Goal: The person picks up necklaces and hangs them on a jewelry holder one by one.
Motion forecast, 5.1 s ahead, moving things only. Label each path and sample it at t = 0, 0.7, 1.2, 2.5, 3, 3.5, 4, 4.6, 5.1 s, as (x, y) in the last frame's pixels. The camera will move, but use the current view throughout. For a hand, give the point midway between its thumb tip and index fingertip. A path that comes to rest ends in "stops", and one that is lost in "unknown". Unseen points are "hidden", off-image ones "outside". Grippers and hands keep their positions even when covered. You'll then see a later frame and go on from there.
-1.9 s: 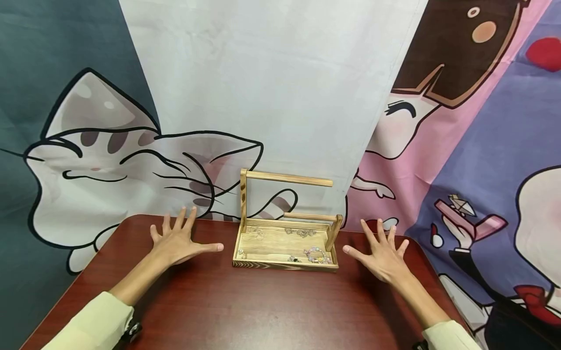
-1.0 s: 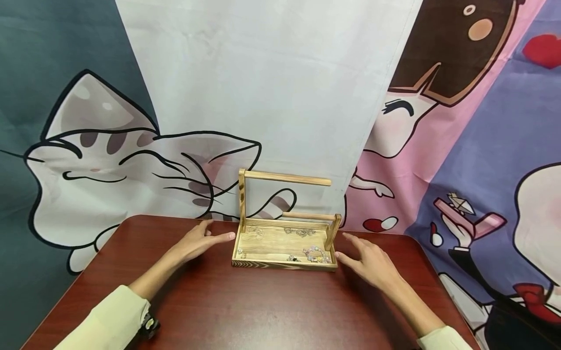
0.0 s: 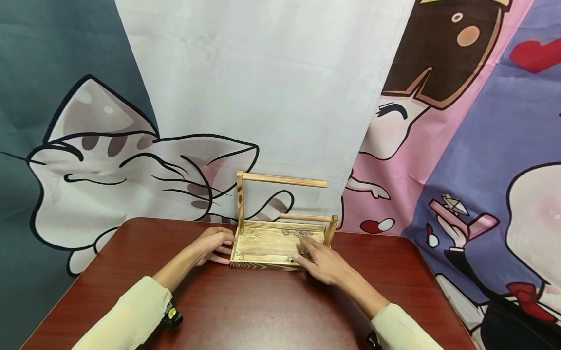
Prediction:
silver chain necklace with pendant: (295, 234) (295, 234) (296, 234) (287, 236) (279, 241) stops
right hand: (296, 247) (291, 237) (287, 242) (263, 251) (282, 245) (286, 243) (289, 246) stops

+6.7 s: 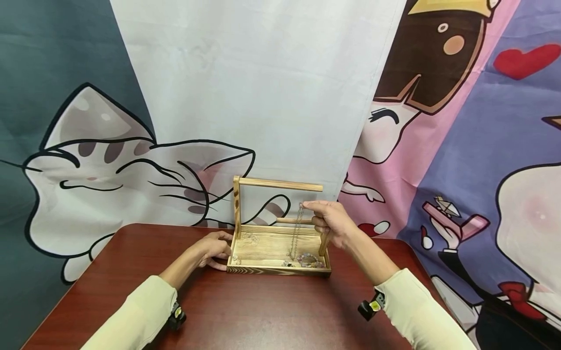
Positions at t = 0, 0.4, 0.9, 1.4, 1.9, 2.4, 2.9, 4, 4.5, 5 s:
silver chain necklace with pendant: (296, 231) (301, 222) (312, 204) (319, 186) (331, 174) (327, 180) (319, 184) (296, 190) (286, 196) (275, 198)
right hand: (302, 207) (311, 193) (323, 173) (332, 151) (342, 139) (337, 147) (328, 152) (300, 159) (287, 163) (274, 168)

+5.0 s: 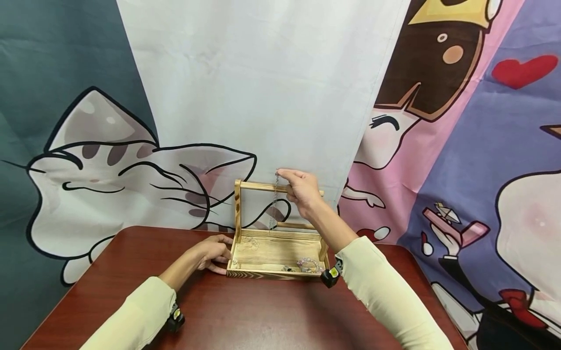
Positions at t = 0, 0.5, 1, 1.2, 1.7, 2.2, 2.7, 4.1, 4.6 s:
silver chain necklace with pendant: (276, 201) (263, 205) (251, 209) stops
right hand: (276, 171) (262, 176) (249, 182) (247, 185) (246, 196) (243, 212) (242, 228) (251, 248) (253, 252)

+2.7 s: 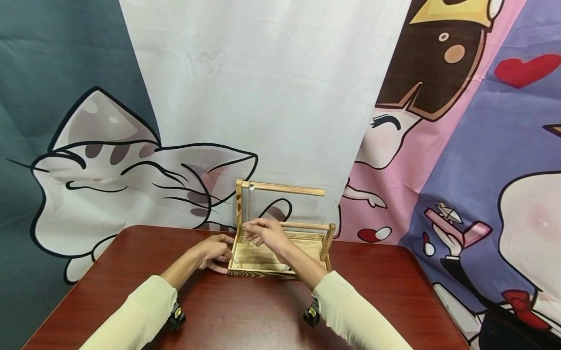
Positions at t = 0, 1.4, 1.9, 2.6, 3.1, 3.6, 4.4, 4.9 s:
thin gold chain necklace: (252, 242) (252, 242) (255, 245) (261, 249) (273, 254) (286, 256) (290, 252) (290, 250)
right hand: (244, 227) (252, 248) (254, 252) (264, 260) (277, 264) (290, 264) (292, 255) (289, 250)

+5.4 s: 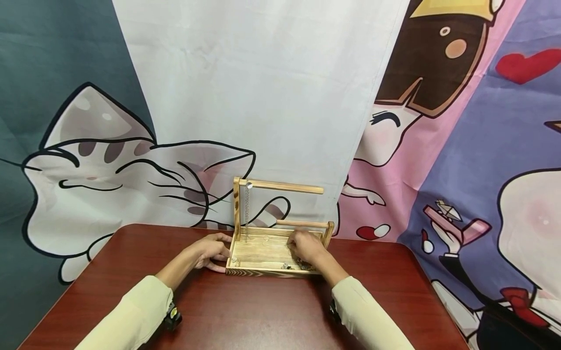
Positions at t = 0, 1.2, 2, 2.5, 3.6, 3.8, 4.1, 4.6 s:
thin gold chain necklace: (288, 246) (286, 247) (284, 246) (286, 246) (288, 236) (290, 233) (293, 227) (298, 218)
right hand: (288, 248) (285, 245) (284, 238) (286, 236) (292, 216) (294, 212) (297, 205) (303, 193)

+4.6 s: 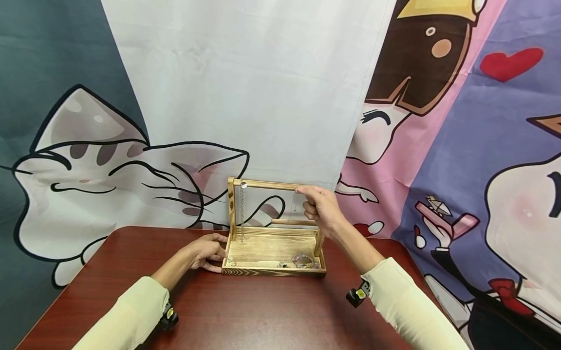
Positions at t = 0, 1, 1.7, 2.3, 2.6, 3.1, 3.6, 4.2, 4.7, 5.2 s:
thin gold chain necklace: (292, 216) (308, 197) (316, 184) (319, 187) (316, 191) (308, 196) (295, 202) (284, 207) (274, 210) (265, 211)
right hand: (297, 191) (314, 170) (324, 155) (327, 161) (322, 165) (313, 170) (299, 175) (284, 182) (275, 184) (264, 187)

